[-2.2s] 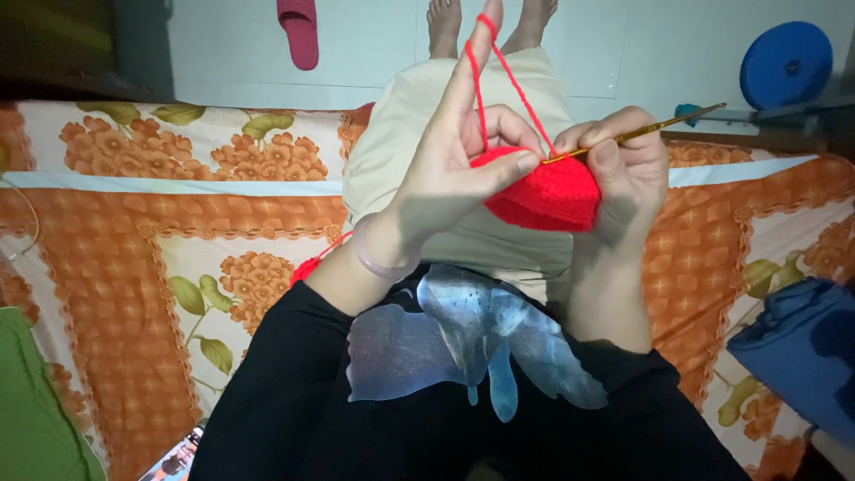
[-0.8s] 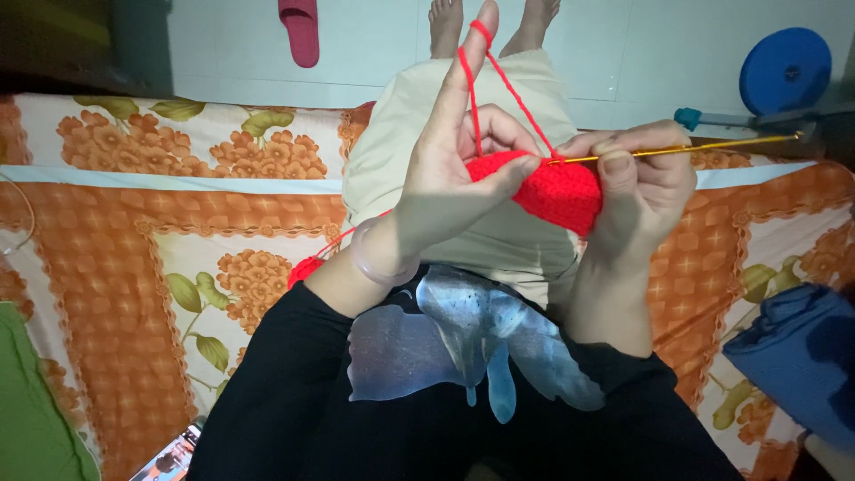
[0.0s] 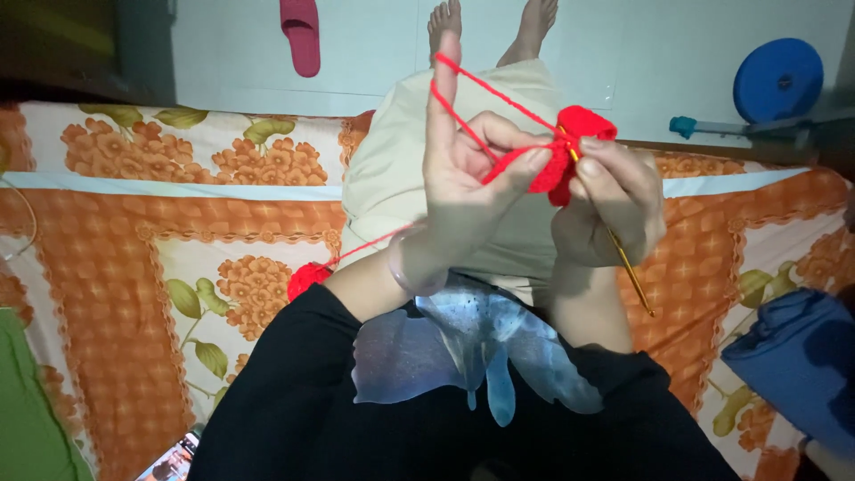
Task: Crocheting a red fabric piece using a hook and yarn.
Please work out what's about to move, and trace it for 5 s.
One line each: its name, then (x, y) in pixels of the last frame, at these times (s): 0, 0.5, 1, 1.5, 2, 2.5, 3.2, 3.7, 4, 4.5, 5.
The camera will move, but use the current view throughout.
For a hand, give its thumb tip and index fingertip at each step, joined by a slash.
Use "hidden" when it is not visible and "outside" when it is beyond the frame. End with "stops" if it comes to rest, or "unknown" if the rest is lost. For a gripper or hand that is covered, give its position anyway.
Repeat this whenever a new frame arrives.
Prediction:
gold crochet hook: (608, 226) (649, 213) (648, 200) (642, 172) (622, 155) (607, 141) (636, 160) (612, 198) (633, 159) (623, 145) (600, 134)
red crocheted piece: (552, 160) (555, 183) (544, 178) (548, 183) (566, 167) (555, 173) (542, 173) (525, 144) (555, 125) (527, 126) (532, 88)
left hand: (541, 153)/(447, 49) (552, 152)/(503, 37) (541, 147)/(486, 35) (550, 160)/(494, 56) (560, 148)/(547, 127) (545, 146)/(530, 108) (554, 151)/(493, 28) (561, 144)/(479, 67) (573, 134)/(494, 92) (558, 142)/(481, 61) (543, 125)/(549, 100)
right hand: (583, 183)/(584, 168) (612, 184)/(605, 176) (612, 184)/(602, 178) (613, 165)/(604, 158) (605, 138)/(602, 118) (603, 127)/(592, 106) (593, 147)/(599, 143) (595, 157)/(593, 165) (618, 124)/(612, 156) (617, 126)/(597, 148) (588, 109)/(575, 126)

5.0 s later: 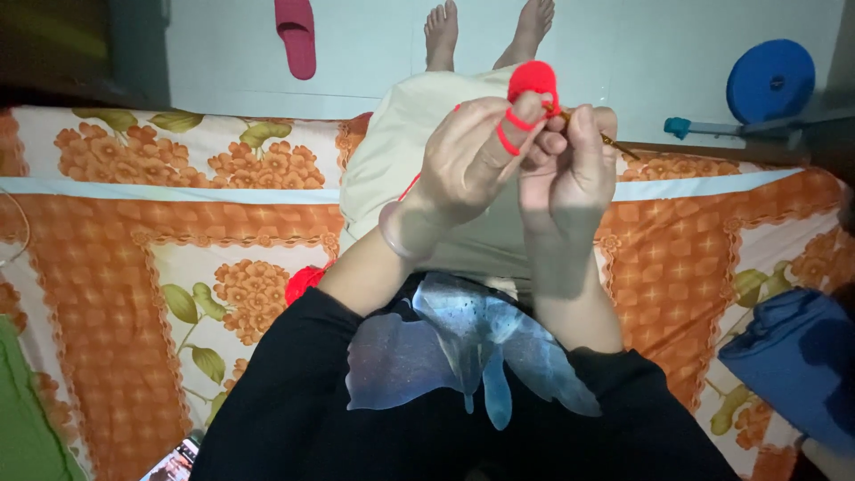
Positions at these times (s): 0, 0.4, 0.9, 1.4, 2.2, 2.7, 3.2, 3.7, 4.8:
gold crochet hook: (598, 136) (560, 119) (555, 120) (619, 171) (656, 170) (650, 154) (622, 161) (614, 141) (653, 146)
red crocheted piece: (532, 91) (528, 96) (533, 93) (512, 154) (510, 188) (502, 198) (513, 178) (532, 192) (537, 192)
left hand: (543, 127)/(549, 103) (537, 134)/(527, 100) (538, 159)/(547, 141) (535, 155)/(476, 43) (537, 171)/(522, 42) (524, 185)/(544, 65) (530, 163)/(515, 60) (538, 163)/(509, 56) (529, 159)/(509, 59)
right hand: (587, 112)/(573, 129) (575, 120)/(554, 122) (572, 122)/(558, 124) (586, 150)/(585, 156) (613, 169)/(610, 158) (608, 163)/(602, 160) (583, 159)/(581, 157) (598, 144)/(588, 146) (607, 149)/(604, 143)

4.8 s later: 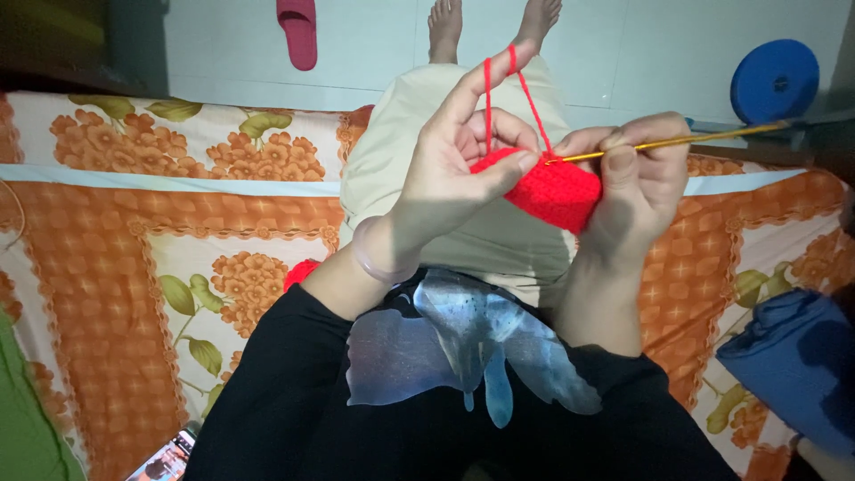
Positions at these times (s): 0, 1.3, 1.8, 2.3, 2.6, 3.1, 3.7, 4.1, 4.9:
gold crochet hook: (665, 143) (636, 210) (640, 202) (632, 166) (615, 181) (623, 139) (621, 156) (638, 174) (648, 194)
red crocheted piece: (545, 188) (552, 178) (540, 173) (545, 180) (551, 175) (566, 165) (544, 169) (544, 173) (514, 192)
left hand: (537, 154)/(520, 51) (549, 144)/(530, 44) (536, 137)/(522, 37) (549, 150)/(546, 58) (543, 139)/(543, 88) (570, 154)/(584, 141) (562, 148)/(524, 36) (554, 152)/(541, 54) (535, 169)/(567, 92)
right hand: (618, 146)/(614, 140) (607, 182)/(601, 180) (607, 174)/(597, 172) (611, 162)/(600, 154) (602, 162)/(592, 163) (627, 134)/(626, 104) (614, 152)/(595, 133) (616, 165)/(604, 157) (621, 174)/(599, 185)

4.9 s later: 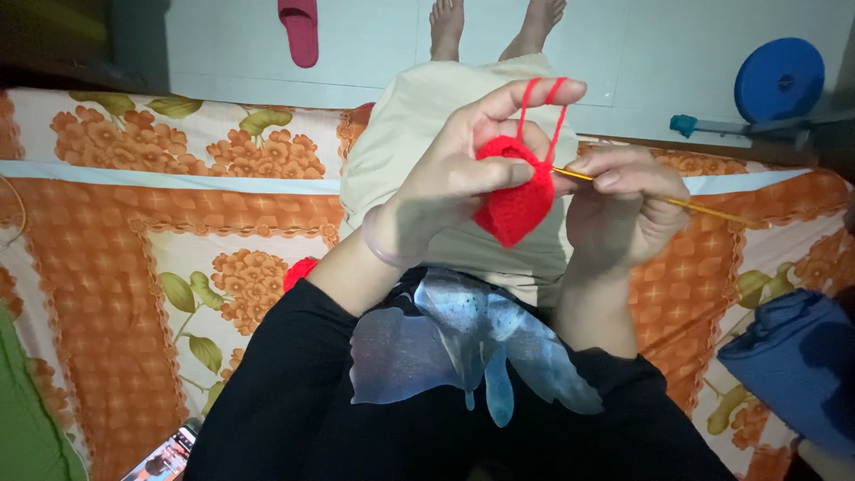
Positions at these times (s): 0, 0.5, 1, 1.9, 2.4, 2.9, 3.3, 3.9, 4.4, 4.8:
gold crochet hook: (649, 195) (642, 166) (670, 152) (635, 217) (613, 199) (649, 202) (642, 172) (603, 136) (630, 148) (647, 176)
red crocheted piece: (514, 192) (544, 185) (539, 180) (543, 177) (553, 168) (531, 177) (537, 178) (550, 166) (541, 159) (536, 166)
left hand: (535, 169)/(568, 92) (559, 166)/(561, 84) (547, 147)/(551, 88) (538, 145)/(541, 83) (560, 143)/(546, 71) (546, 135)/(546, 75) (546, 140)/(552, 87) (558, 144)/(569, 146) (545, 143)/(545, 100) (555, 156)/(549, 97)
right hand: (622, 175)/(600, 186) (623, 167)/(603, 163) (638, 149)/(614, 150) (584, 178)/(584, 165) (597, 174)/(594, 164) (622, 178)/(604, 175) (623, 173)/(606, 160) (598, 131)/(584, 109) (625, 145)/(607, 128) (629, 173)/(604, 158)

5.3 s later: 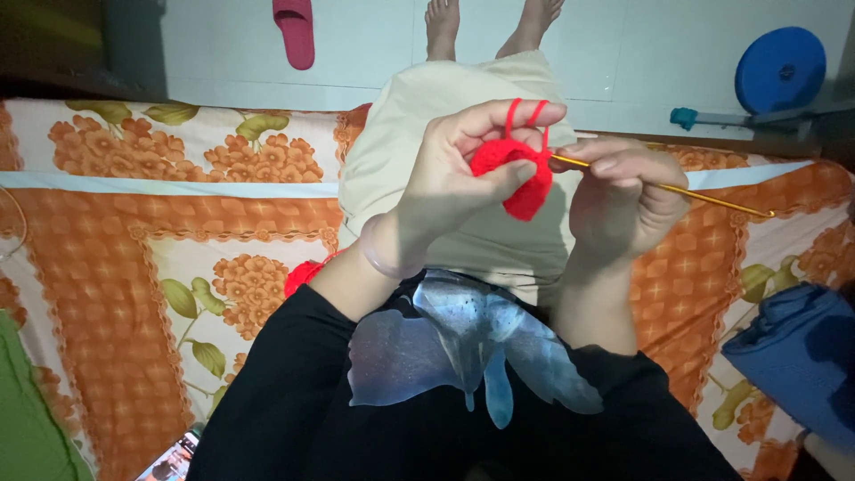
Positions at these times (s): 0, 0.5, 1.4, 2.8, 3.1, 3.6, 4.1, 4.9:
gold crochet hook: (657, 184) (637, 154) (640, 137) (607, 196) (644, 194) (646, 182) (627, 155) (611, 150)
red crocheted piece: (517, 178) (524, 177) (539, 181) (556, 160) (544, 177) (536, 185) (543, 187) (538, 208)
left hand: (537, 164)/(551, 108) (549, 160)/(554, 107) (537, 149)/(538, 95) (554, 143)/(548, 94) (537, 135)/(544, 91) (537, 148)/(550, 109) (544, 154)/(559, 119) (493, 148)/(530, 142)
right hand: (637, 186)/(601, 174) (624, 158)/(596, 155) (635, 132)/(608, 141) (553, 146)/(592, 158) (625, 188)/(599, 168) (635, 181)/(607, 173) (612, 157)/(589, 151) (613, 152)/(588, 161)

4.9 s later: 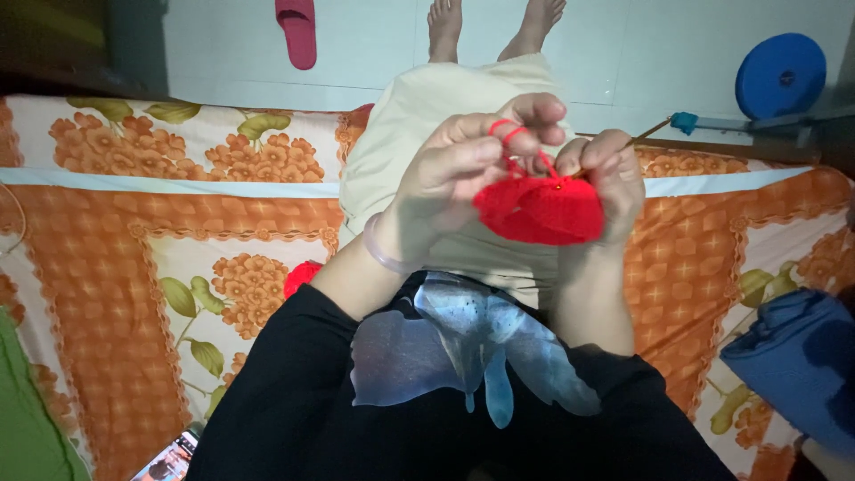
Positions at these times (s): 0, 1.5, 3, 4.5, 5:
gold crochet hook: (615, 152) (648, 190) (652, 187) (645, 144) (651, 158)
red crocheted piece: (541, 210) (559, 195) (537, 181) (561, 198) (555, 184)
left hand: (498, 149)/(536, 144) (565, 170)/(575, 109) (551, 157)/(556, 104) (514, 155)/(543, 162) (551, 161)/(557, 89)
right hand: (618, 155)/(592, 163) (626, 181)/(608, 173) (618, 177)/(608, 167) (646, 145)/(622, 147) (622, 151)/(601, 147)

